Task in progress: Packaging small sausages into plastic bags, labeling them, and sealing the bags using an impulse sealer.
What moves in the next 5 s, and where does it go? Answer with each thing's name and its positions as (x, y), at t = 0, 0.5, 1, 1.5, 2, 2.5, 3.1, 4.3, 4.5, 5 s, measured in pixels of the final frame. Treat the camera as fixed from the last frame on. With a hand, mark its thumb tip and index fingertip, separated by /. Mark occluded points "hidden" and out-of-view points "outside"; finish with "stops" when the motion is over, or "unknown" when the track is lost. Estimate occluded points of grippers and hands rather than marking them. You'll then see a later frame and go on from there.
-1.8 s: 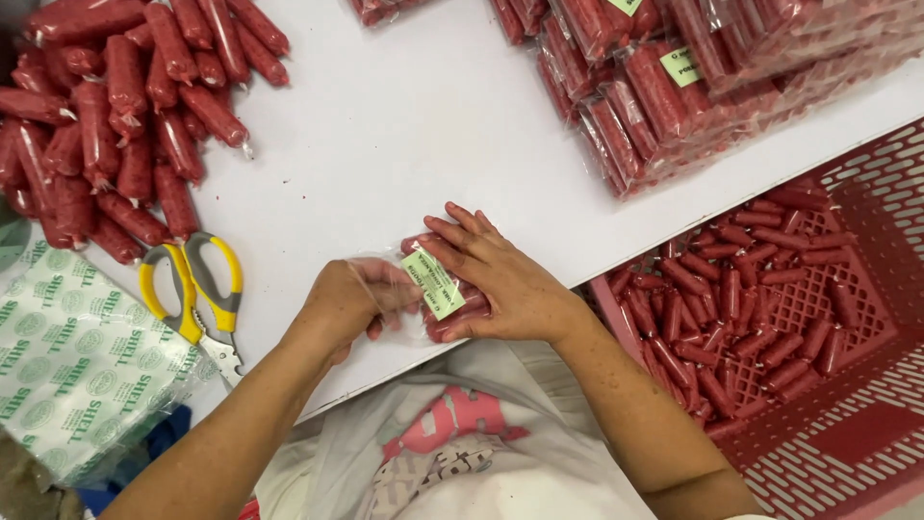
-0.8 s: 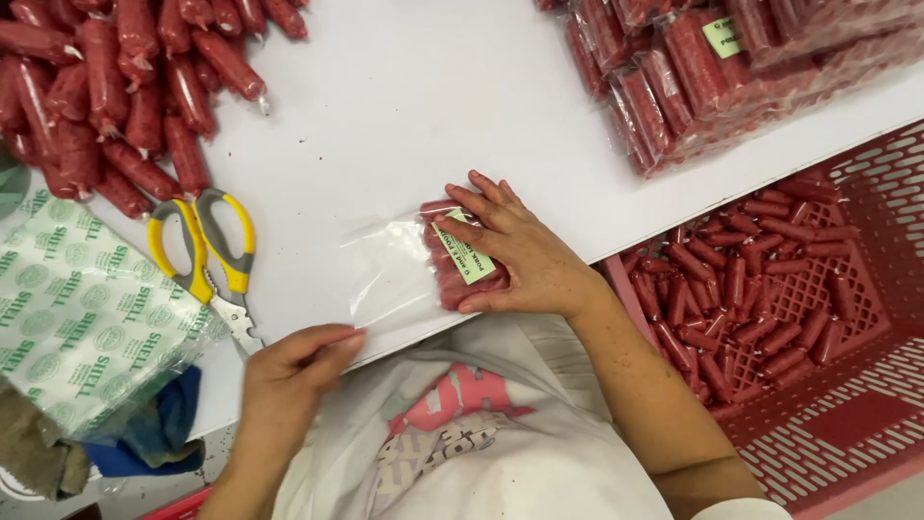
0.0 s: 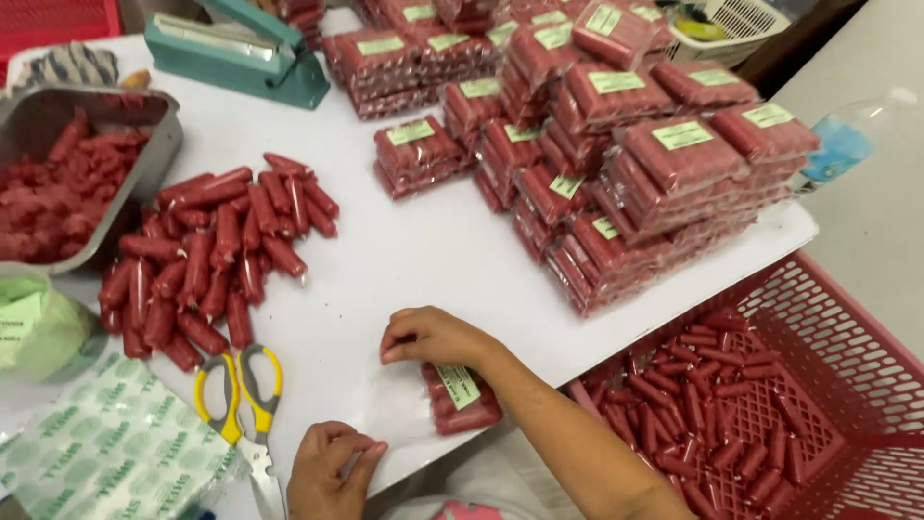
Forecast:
labeled bag of sausages: (456, 396) (430, 374) (457, 391) (467, 404) (464, 387) (413, 147) (423, 125) stops
clear plastic bag: hidden hidden hidden hidden hidden hidden hidden hidden (375, 440) (466, 354)
left hand: (380, 445)/(376, 447) (413, 399)/(394, 349) (402, 409)/(418, 385) (458, 452)/(483, 416) (465, 423)/(461, 373) (411, 135)/(404, 136) (417, 109)/(388, 154) outside/(180, 453) (318, 491)/(323, 483) (401, 300)/(396, 304)
right hand: (385, 361)/(385, 360) (484, 355)/(476, 363) (494, 388)/(489, 383) (490, 379)/(496, 315) (483, 392)/(504, 313) (491, 356)/(507, 311) (493, 352)/(501, 312) outside (426, 387)/(382, 376) (461, 393)/(460, 334)

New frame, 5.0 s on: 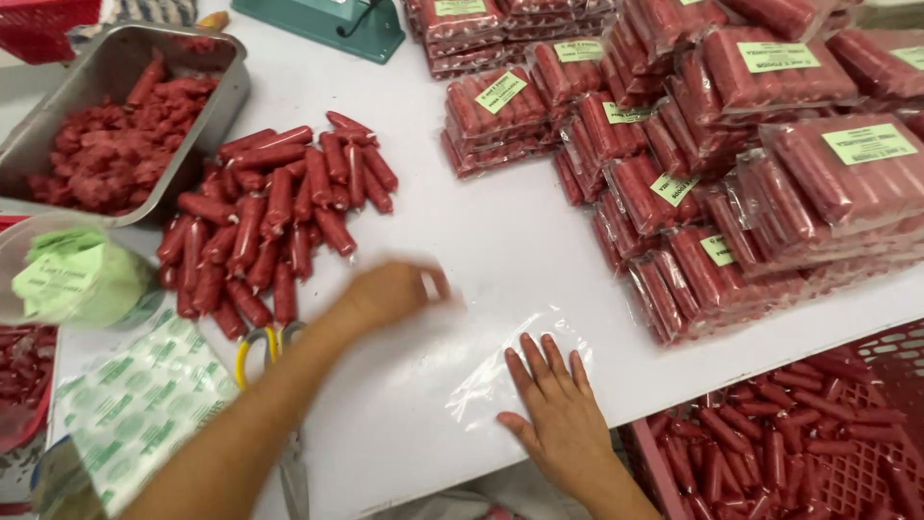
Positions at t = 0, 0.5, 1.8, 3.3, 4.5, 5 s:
clear plastic bag: (513, 373) (516, 362) (536, 354) (536, 354) (538, 367) (544, 380)
handful of red sausages: hidden hidden (459, 340) (459, 340) (445, 519) (480, 486)
left hand: (448, 299)/(442, 301) (409, 177)/(394, 160) (378, 262)/(416, 245) (392, 266)/(410, 243) outside/(452, 473) outside/(479, 465)
right hand: (501, 417)/(509, 351) (494, 417)/(506, 344) (527, 435)/(501, 404) (496, 440)/(509, 415) (521, 451)/(506, 438) (520, 477)/(499, 431)

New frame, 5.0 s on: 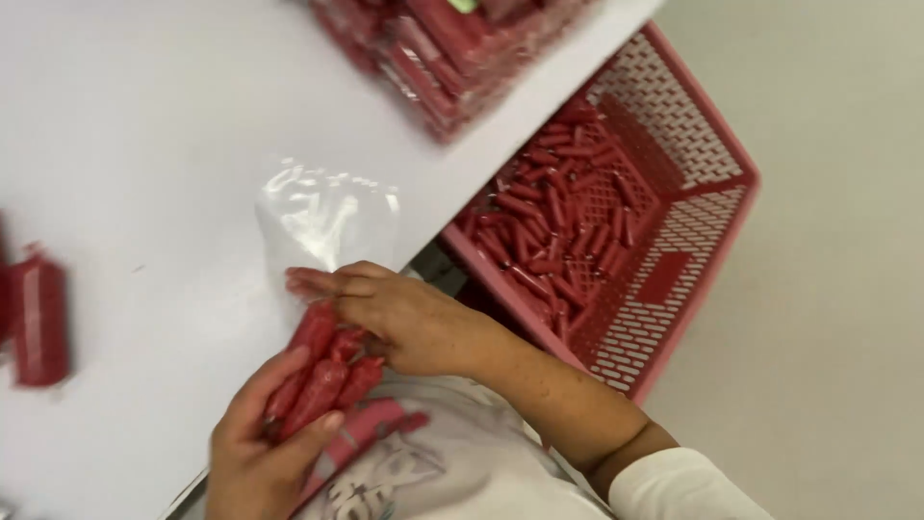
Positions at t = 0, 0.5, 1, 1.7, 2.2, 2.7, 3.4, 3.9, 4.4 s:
clear plastic bag: (329, 231) (324, 220) (293, 226) (237, 283) (214, 304) (193, 310) (207, 323) (214, 288) (227, 254)
handful of red sausages: (321, 376) (255, 361) (283, 305) (266, 260) (235, 273) (217, 276) (229, 271) stops
small red sausage: (39, 321) (39, 321) (39, 321) (39, 321) (39, 321) (39, 321) outside (209, 305) hidden
left hand: (339, 426)/(307, 358) (288, 383)/(225, 337) (292, 343)/(267, 306) (273, 309)/(180, 237) (268, 313)/(247, 297) (236, 370)/(217, 321) outside (213, 382)/(170, 344) (195, 343)/(161, 382)
right hand: (353, 344)/(302, 314) (347, 329)/(275, 293) (275, 374)/(222, 336) (238, 471)/(207, 469) (262, 266)/(249, 237) (261, 266)/(227, 228) (278, 267)/(250, 245) (264, 197)/(214, 134) (304, 208)/(247, 20)

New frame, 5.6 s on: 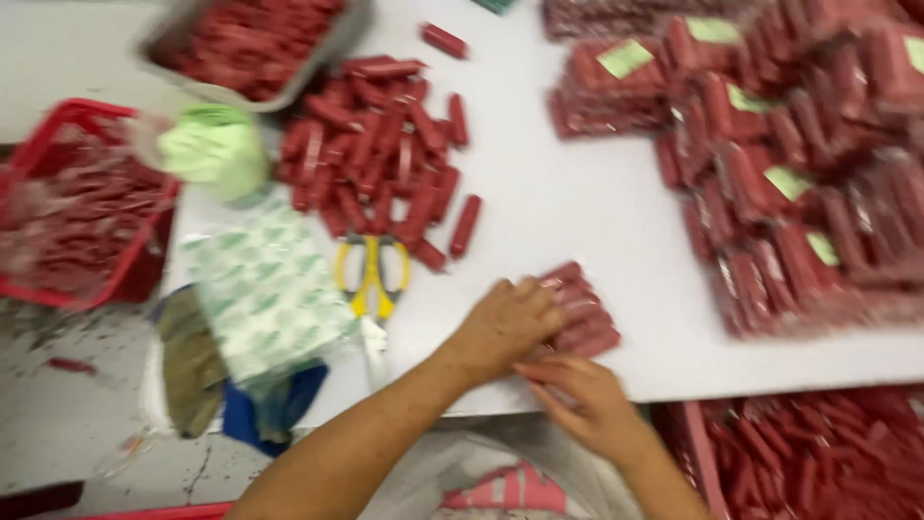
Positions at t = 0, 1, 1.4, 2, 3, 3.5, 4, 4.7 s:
clear plastic bag: (566, 313) (541, 336) (547, 332) (569, 328) (561, 335) (561, 335) (623, 63) (632, 45)
handful of red sausages: (577, 309) (565, 340) (573, 335) (590, 329) (564, 346) (561, 337) (622, 66) (632, 48)
green paper label: hidden hidden (470, 332) (575, 328) hidden hidden (637, 42) (635, 31)
left hand: (562, 336)/(585, 307) (175, 88)/(198, 96) (463, 324)/(458, 327) (524, 333)/(529, 306) (544, 348)/(498, 274) (548, 354)/(563, 313) (628, 50)/(619, 53) (599, 71)/(556, 109)
right hand: (534, 391)/(520, 367) (550, 402)/(563, 290) (564, 405)/(572, 286) (589, 378)/(573, 289) (616, 316)/(636, 266) (591, 347)/(609, 283) (620, 301)/(667, 253) (614, 307)/(643, 263)

